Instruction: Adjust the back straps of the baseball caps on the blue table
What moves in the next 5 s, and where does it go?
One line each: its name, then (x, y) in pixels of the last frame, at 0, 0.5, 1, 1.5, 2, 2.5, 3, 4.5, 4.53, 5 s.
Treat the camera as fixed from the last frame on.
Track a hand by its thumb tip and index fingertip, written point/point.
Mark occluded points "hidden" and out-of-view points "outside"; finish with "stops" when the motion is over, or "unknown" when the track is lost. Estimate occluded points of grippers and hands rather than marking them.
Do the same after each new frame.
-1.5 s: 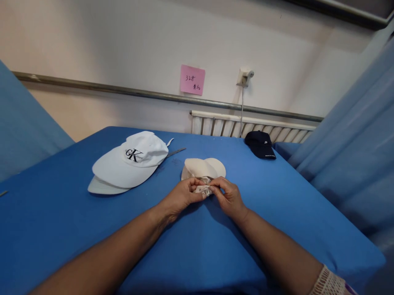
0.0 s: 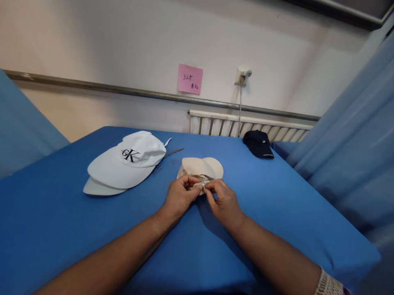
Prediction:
left hand: (205, 185)/(201, 185) (205, 192)/(207, 189) (205, 188)/(203, 188) (201, 179)/(202, 183) (204, 183)/(200, 183) (200, 183)/(198, 180) (202, 192)/(206, 190) (193, 186)/(196, 185) (192, 187)/(196, 185) (204, 198)/(210, 189)
right hand: (208, 191)/(204, 191) (206, 189)/(210, 193) (205, 191)/(209, 194) (208, 189)/(204, 181) (208, 186)/(203, 183) (214, 190)/(209, 188) (206, 196)/(205, 191) (206, 195)/(210, 205) (205, 196)/(205, 207) (215, 183)/(213, 184)

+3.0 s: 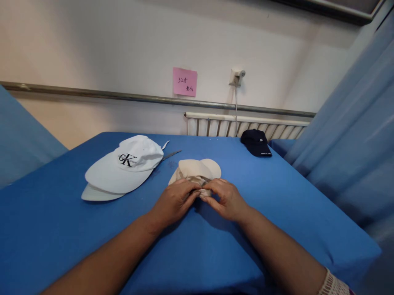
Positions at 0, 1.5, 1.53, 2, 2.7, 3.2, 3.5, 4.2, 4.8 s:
beige baseball cap: (196, 172) (197, 170) (198, 170) (202, 171) (207, 167) (204, 167) (203, 166) (203, 178) (203, 179)
left hand: (199, 193)/(203, 192) (189, 188)/(193, 187) (189, 189)/(193, 187) (201, 199)/(207, 190) (195, 185)/(196, 183) (187, 184)/(191, 175) (182, 179)/(188, 171) (179, 177)/(176, 170) (188, 178)/(187, 176)
right hand: (204, 198)/(202, 193) (203, 197)/(207, 206) (202, 197)/(203, 209) (213, 184)/(210, 185) (220, 179)/(218, 177) (218, 182)/(216, 179) (220, 181)/(219, 174) (226, 179)/(234, 172) (219, 178)/(223, 179)

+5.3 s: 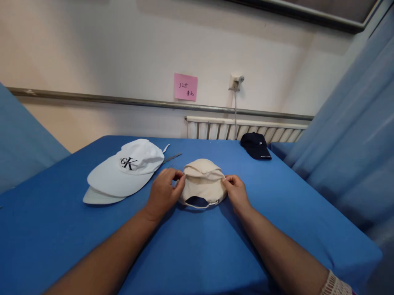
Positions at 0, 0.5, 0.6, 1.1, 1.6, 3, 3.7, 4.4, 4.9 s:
beige baseball cap: (203, 182) (196, 188) (195, 191) (195, 191) (191, 192) (185, 190) (192, 188) (192, 185) (207, 158)
left hand: (184, 177)/(183, 180) (176, 172)/(178, 170) (176, 177)/(180, 174) (177, 183)/(178, 183) (173, 176)/(173, 179) (151, 203)/(151, 197) (180, 185)/(180, 177) (169, 172)/(169, 164) (175, 178)/(176, 177)
right hand: (222, 178)/(225, 183) (214, 190)/(214, 196) (215, 187)/(215, 194) (224, 178)/(223, 180) (217, 187)/(215, 181) (217, 189)/(215, 181) (219, 179)/(222, 172) (221, 173)/(222, 180) (232, 170)/(229, 171)

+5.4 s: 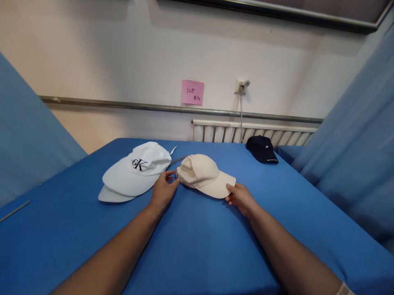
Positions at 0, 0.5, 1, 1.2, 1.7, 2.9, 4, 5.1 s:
beige baseball cap: (204, 174) (206, 174) (203, 173) (213, 168) (290, 172) (289, 171) (293, 176) (293, 176)
white baseball cap with CK logo: (139, 168) (139, 168) (139, 168) (139, 168) (139, 168) (139, 168) (139, 168) (170, 160)
left hand: (179, 179)/(175, 172) (185, 165)/(183, 153) (179, 164)/(179, 153) (182, 170)/(180, 160) (192, 179)/(193, 174) (192, 180)/(194, 176) (185, 177)/(188, 171) (160, 164)/(151, 151)
right hand: (226, 185)/(226, 187) (225, 186)/(225, 186) (230, 182)/(234, 184) (238, 178)/(244, 182) (307, 197)/(313, 205) (301, 193)/(307, 195) (220, 187)/(218, 180) (212, 193)/(209, 188)

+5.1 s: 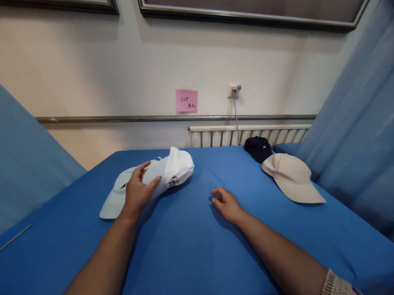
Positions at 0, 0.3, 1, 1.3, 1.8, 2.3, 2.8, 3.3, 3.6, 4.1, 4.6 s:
white baseball cap with CK logo: (170, 170) (199, 179) (210, 182) (217, 191) (206, 183) (206, 184) (207, 183) stops
left hand: (160, 176)/(150, 164) (179, 189)/(179, 183) (180, 184)/(172, 168) (203, 192)/(205, 185) (189, 178)/(185, 173) (180, 185)/(181, 183) (200, 202)/(203, 189) (195, 193)/(197, 188) (200, 214)/(205, 208) (204, 216)/(207, 215) (205, 213)/(206, 215)
right hand: (214, 200)/(211, 194) (229, 183)/(230, 171) (229, 179)/(226, 180) (230, 175)/(226, 176) (225, 182)/(227, 178) (217, 203)/(219, 206) (220, 196)/(218, 193) (213, 208)/(216, 200) (216, 207)/(216, 205) (216, 204)/(217, 204) (219, 209)/(212, 205)

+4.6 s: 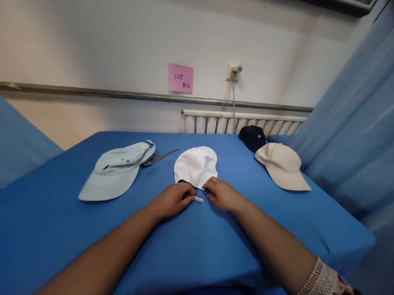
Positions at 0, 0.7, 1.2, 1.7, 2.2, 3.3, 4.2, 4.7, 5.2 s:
left hand: (194, 199)/(195, 201) (194, 198)/(195, 201) (191, 190)/(192, 192) (191, 189)/(191, 191) (193, 185)/(192, 186) (196, 190)/(198, 189) (189, 185)/(193, 180) (176, 175)/(174, 174) (196, 188)/(190, 186)
right hand: (208, 195)/(201, 190) (211, 195)/(207, 191) (211, 188)/(208, 187) (210, 189)/(207, 190) (205, 186)/(203, 185) (201, 190)/(198, 189) (202, 189)/(198, 184) (204, 186)/(201, 182) (199, 192)/(196, 190)

